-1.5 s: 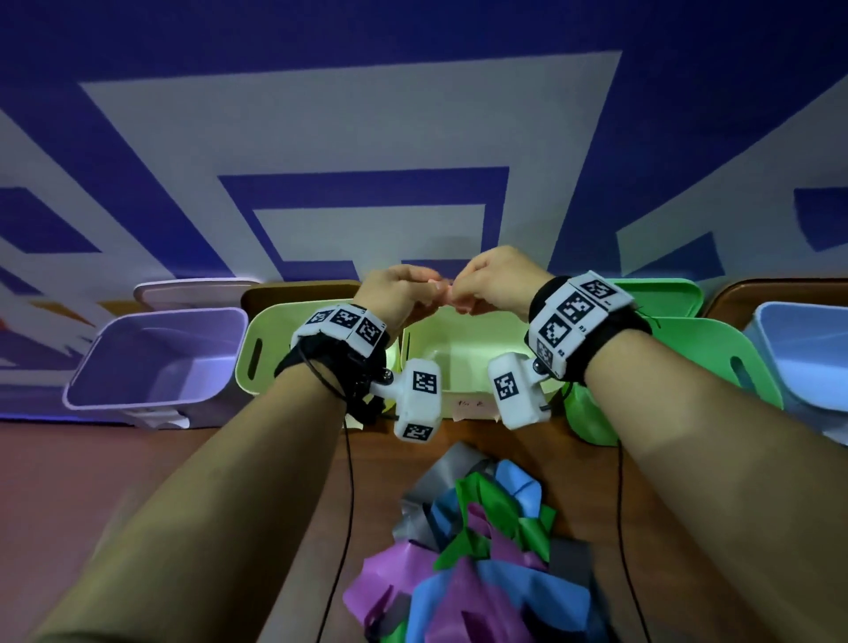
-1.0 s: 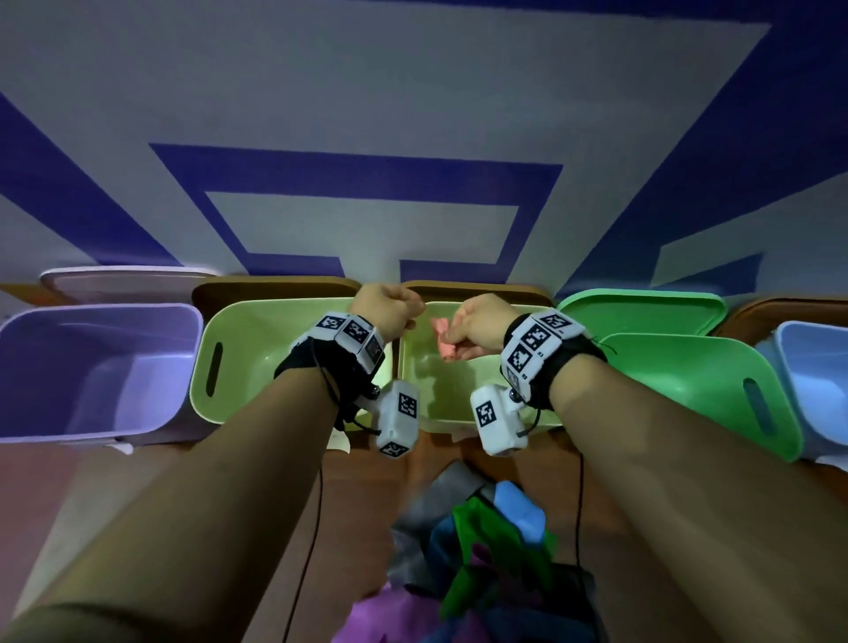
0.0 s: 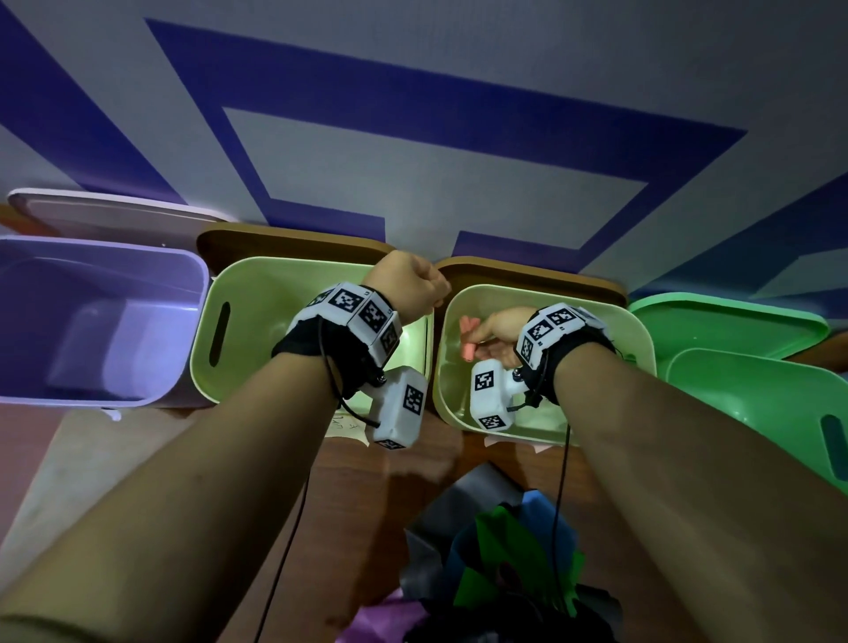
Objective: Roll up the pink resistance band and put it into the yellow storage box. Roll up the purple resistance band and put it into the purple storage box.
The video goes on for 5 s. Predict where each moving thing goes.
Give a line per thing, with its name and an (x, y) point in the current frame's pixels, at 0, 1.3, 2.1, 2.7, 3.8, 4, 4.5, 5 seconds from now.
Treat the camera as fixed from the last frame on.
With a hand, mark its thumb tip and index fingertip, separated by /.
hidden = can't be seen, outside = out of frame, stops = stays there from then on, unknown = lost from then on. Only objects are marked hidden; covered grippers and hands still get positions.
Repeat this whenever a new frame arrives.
pink resistance band: (468, 338) (455, 352) (460, 355) (460, 355) (460, 355) hidden hidden hidden
left hand: (447, 278)/(451, 292) (446, 278)/(451, 292) (446, 278)/(451, 291) (453, 281)/(456, 292) (500, 559)/(493, 579) (516, 555)/(507, 572) outside outside
right hand: (470, 349)/(462, 332) (463, 355)/(466, 356) (477, 349)/(470, 358) (501, 328)/(499, 342) (527, 503)/(530, 526) (527, 484)/(527, 502) outside outside

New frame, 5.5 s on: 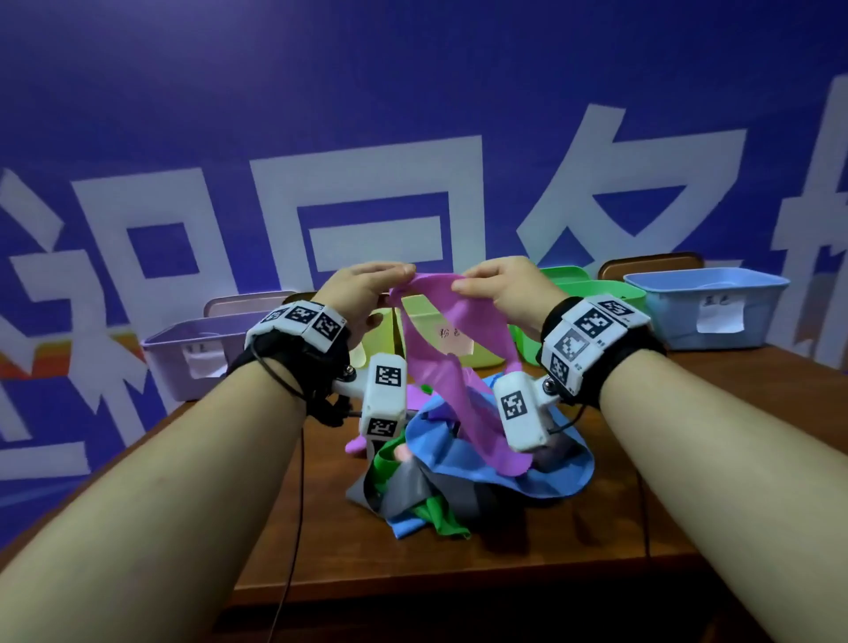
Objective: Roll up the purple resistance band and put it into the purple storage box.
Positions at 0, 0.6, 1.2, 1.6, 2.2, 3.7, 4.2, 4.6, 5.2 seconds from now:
purple resistance band: (453, 365) (457, 365) (432, 361) (432, 383) (427, 389) (434, 339) (421, 334) (414, 327) (461, 327)
left hand: (416, 274)/(416, 274) (436, 270)/(431, 278) (402, 261)/(410, 271) (422, 313)/(423, 328) (406, 275)/(407, 273) (404, 228)/(406, 201) (399, 185)/(408, 203) (388, 149)/(390, 170) (447, 277)/(438, 275)
right hand: (450, 290)/(452, 289) (450, 245)/(446, 244) (435, 320)/(452, 302) (432, 319)/(427, 332) (430, 270)/(426, 249) (425, 204)/(423, 211) (415, 186)/(415, 211) (407, 155)/(409, 175) (485, 179)/(483, 195)

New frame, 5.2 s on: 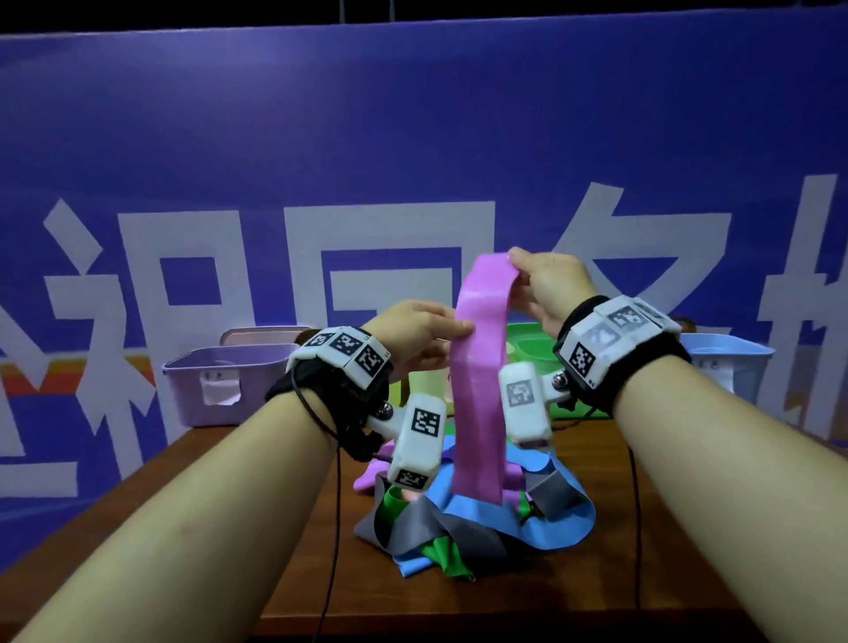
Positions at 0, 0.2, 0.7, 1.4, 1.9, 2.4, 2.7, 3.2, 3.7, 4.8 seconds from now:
purple resistance band: (480, 377) (451, 380) (446, 399) (430, 379) (424, 353) (469, 373) (468, 383) (437, 378) (427, 376) (453, 487)
left hand: (470, 332)/(464, 330) (448, 325)/(453, 330) (435, 365)/(433, 358) (419, 307)/(424, 293) (419, 253)/(418, 231) (459, 324)/(449, 315) (451, 347)/(449, 342) (422, 304)/(420, 287) (428, 274)/(426, 272) (439, 365)/(441, 367)
right hand: (507, 251)/(505, 264) (465, 327)/(459, 343) (452, 358)/(458, 351) (445, 310)/(444, 329) (441, 251)/(437, 267) (484, 245)/(477, 257) (492, 289)/(491, 303) (448, 295)/(469, 285) (435, 265)/(432, 284) (451, 363)/(452, 369)

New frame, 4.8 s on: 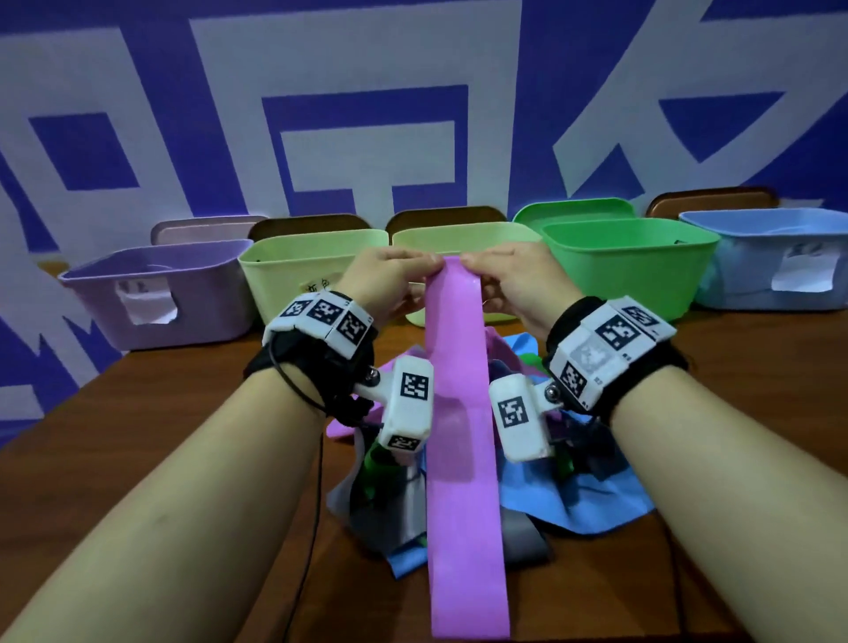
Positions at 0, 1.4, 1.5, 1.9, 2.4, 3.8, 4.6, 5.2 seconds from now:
purple resistance band: (462, 437) (461, 398) (462, 399) (460, 398) (461, 396) (463, 391) (461, 377) (461, 358)
left hand: (439, 264)/(442, 266) (434, 256)/(437, 248) (440, 247)/(442, 248) (433, 246)/(437, 247) (434, 252)/(437, 239) (438, 240)/(441, 237) (440, 255)/(449, 233) (438, 249)/(442, 233)
right hand: (458, 260)/(460, 270) (445, 254)/(443, 251) (446, 252)/(444, 249) (441, 244)/(436, 248) (441, 246)/(435, 238) (444, 246)/(440, 237) (443, 243)/(443, 237) (442, 241)/(428, 239)

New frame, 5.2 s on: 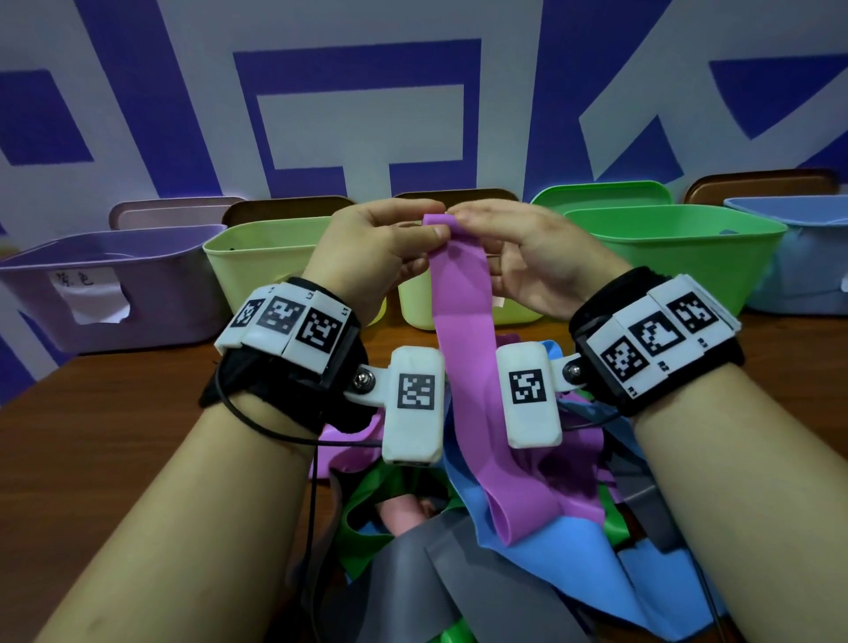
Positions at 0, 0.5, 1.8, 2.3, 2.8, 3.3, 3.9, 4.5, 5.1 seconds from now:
purple resistance band: (473, 378) (473, 361) (474, 333) (467, 311) (469, 301) (476, 286) (472, 268) (466, 253) (467, 240)
left hand: (445, 233)/(450, 211) (446, 205)/(461, 230) (446, 233)/(445, 206) (441, 223)/(445, 216) (444, 210)/(452, 230) (450, 239)/(449, 207) (441, 227)/(443, 204) (438, 209)/(443, 210) (464, 227)/(466, 230)
right hand: (450, 222)/(431, 221) (457, 220)/(454, 213) (455, 218)/(447, 225) (453, 204)/(438, 217) (454, 220)/(454, 217) (456, 213)/(438, 226) (457, 210)/(435, 220) (457, 218)/(447, 199) (466, 217)/(466, 197)

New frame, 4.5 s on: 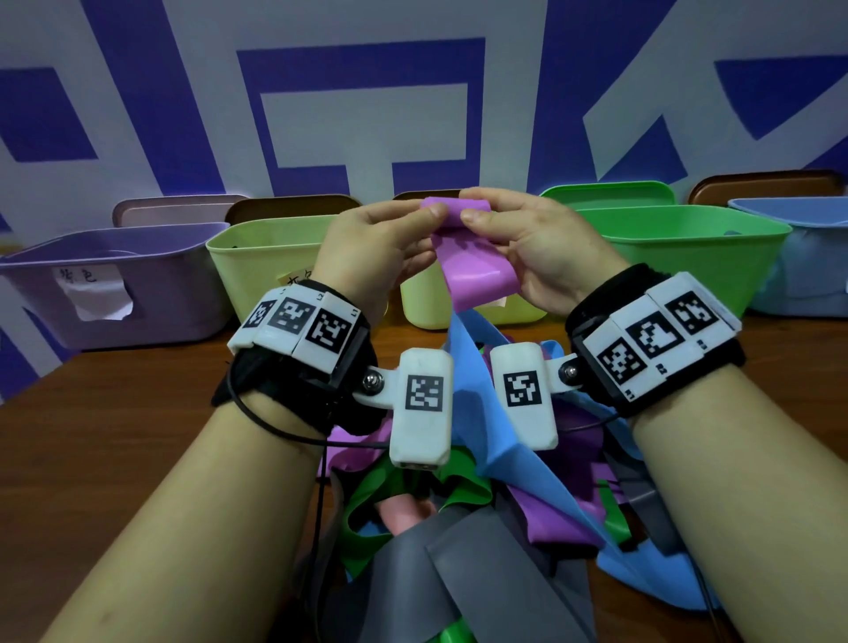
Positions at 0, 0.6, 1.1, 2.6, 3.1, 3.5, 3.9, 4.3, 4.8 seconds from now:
purple resistance band: (469, 252) (470, 239) (464, 227) (458, 224) (452, 214) (454, 216) (423, 175) outside hidden
left hand: (441, 207)/(446, 208) (467, 225)/(469, 229) (454, 228)/(465, 226) (439, 218)/(442, 215) (450, 237)/(432, 218) (459, 251)/(439, 227) (414, 193)/(401, 185) outside unknown
right hand: (460, 217)/(450, 198) (469, 216)/(469, 196) (464, 221)/(459, 193) (460, 225)/(456, 196) (461, 228)/(451, 204) (461, 212)/(453, 198) (426, 166)/(425, 136) outside outside

